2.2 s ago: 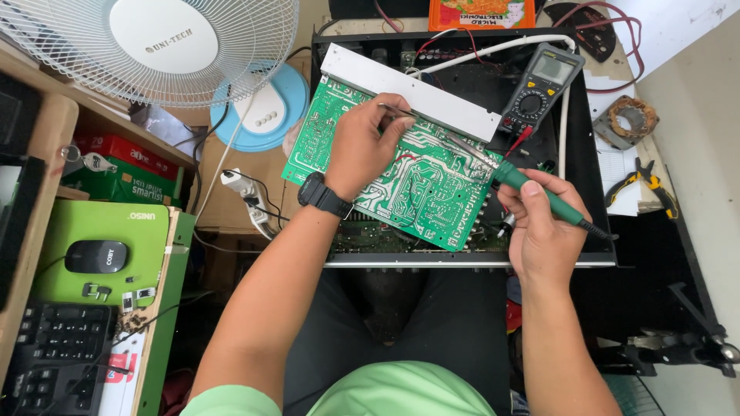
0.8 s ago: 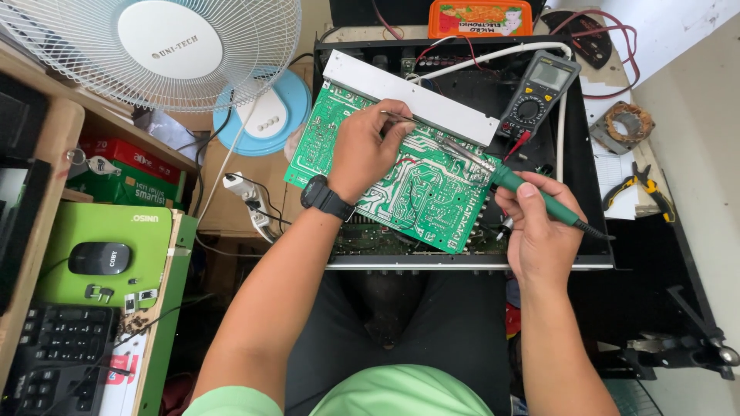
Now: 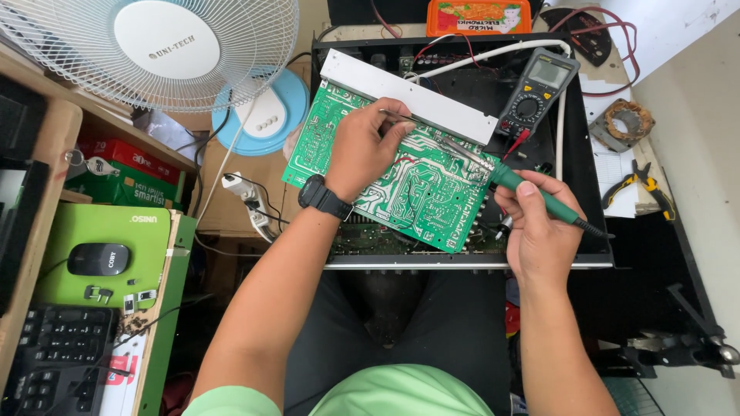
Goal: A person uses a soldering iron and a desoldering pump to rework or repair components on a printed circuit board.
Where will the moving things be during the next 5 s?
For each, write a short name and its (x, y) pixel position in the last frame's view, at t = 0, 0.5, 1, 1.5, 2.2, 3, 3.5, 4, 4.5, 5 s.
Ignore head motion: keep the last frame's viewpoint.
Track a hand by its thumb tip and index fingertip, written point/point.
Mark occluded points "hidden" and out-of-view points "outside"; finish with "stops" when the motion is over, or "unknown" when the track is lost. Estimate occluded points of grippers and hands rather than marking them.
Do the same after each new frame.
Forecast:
green-handled soldering iron: (505, 177) (505, 176) (505, 176) (509, 177) (506, 175) (494, 168) (490, 165) (487, 164) stops
thin metal tweezers: (398, 117) (399, 115) (400, 116) (401, 118) (373, 107) (384, 109) stops
left hand: (411, 126)/(407, 118) (409, 124)/(407, 117) (411, 126)/(409, 118) (412, 129)/(412, 119) (390, 111)/(384, 107) (393, 117)/(392, 111) stops
right hand: (523, 184)/(524, 174) (524, 184)/(524, 174) (523, 184)/(524, 175) (529, 184)/(528, 176) (527, 180)/(525, 172) (511, 172)/(510, 164) (504, 171)/(507, 161) (500, 170)/(505, 159) (494, 176)/(501, 165) (495, 176)/(501, 164)

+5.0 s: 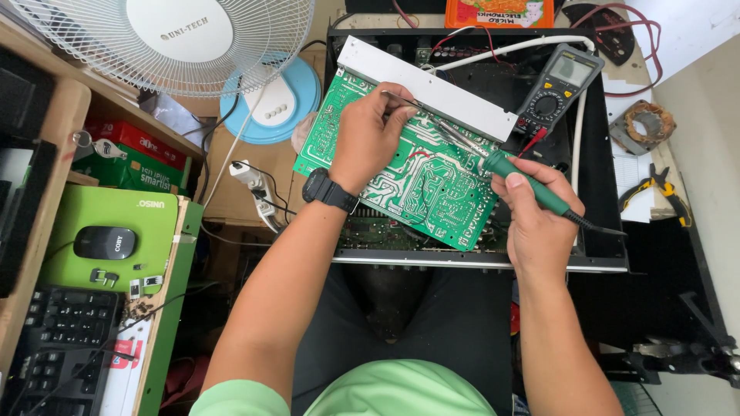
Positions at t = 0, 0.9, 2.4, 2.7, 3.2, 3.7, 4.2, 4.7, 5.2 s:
right hand: (511, 175)/(518, 163) (511, 174)/(518, 163) (501, 179)/(508, 168) (531, 178)/(533, 170) (527, 177)/(529, 169) (523, 175)/(525, 167) (516, 174)/(515, 166) (507, 176)/(510, 166) (503, 181)/(505, 170)

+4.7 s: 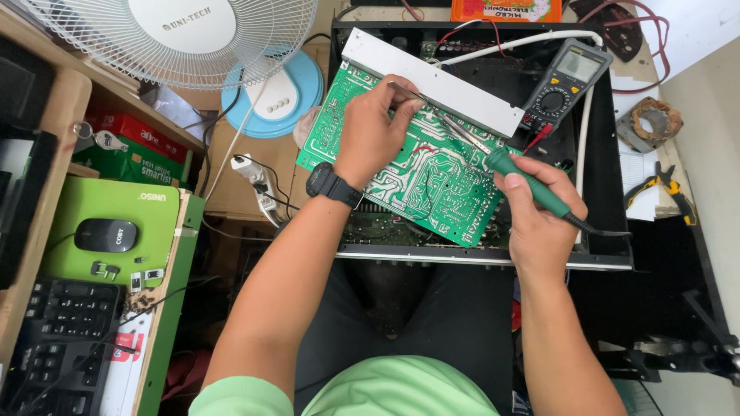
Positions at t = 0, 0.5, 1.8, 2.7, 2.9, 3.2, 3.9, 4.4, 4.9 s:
right hand: (513, 173)/(516, 164) (508, 178)/(511, 167) (514, 174)/(514, 165) (514, 176)/(514, 167) (514, 176)/(514, 167) (520, 176)/(518, 168) (528, 177)/(528, 168) (525, 177)/(524, 166) (519, 176)/(520, 166)

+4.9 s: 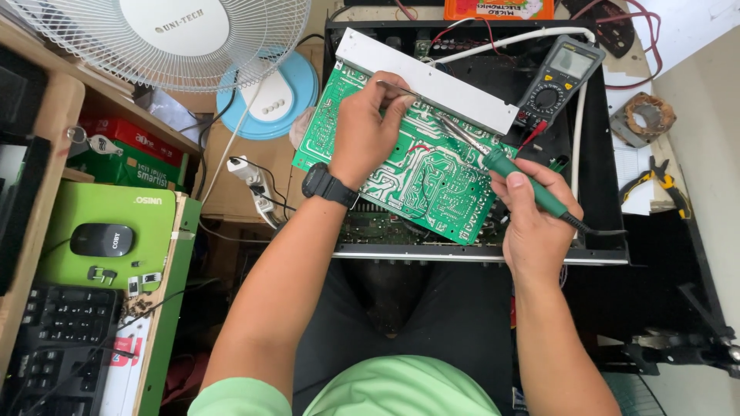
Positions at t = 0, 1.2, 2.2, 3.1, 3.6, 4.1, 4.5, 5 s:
green-handled soldering iron: (498, 161) (480, 171) (512, 165) (498, 161) (494, 160) (492, 159) (489, 160) (475, 168)
right hand: (515, 173)/(517, 163) (487, 187)/(496, 172) (536, 173)/(529, 166) (518, 170)/(519, 159) (511, 170)/(513, 159) (507, 170)/(512, 159) (503, 170)/(508, 159) (476, 187)/(488, 172)

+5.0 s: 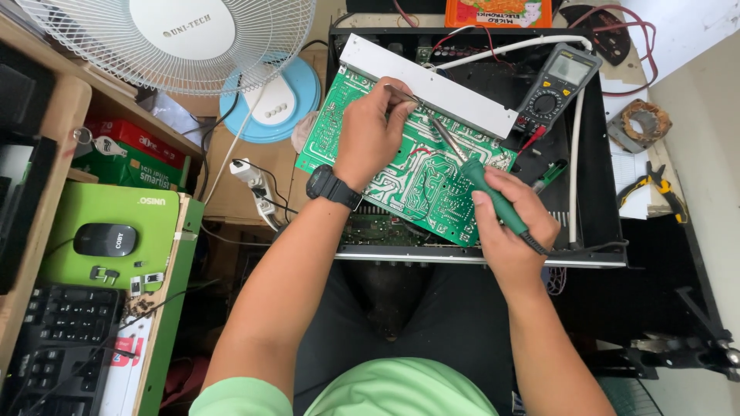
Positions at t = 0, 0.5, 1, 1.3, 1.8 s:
right hand: (475, 189)/(487, 174) (476, 189)/(485, 175) (491, 184)/(498, 171) stops

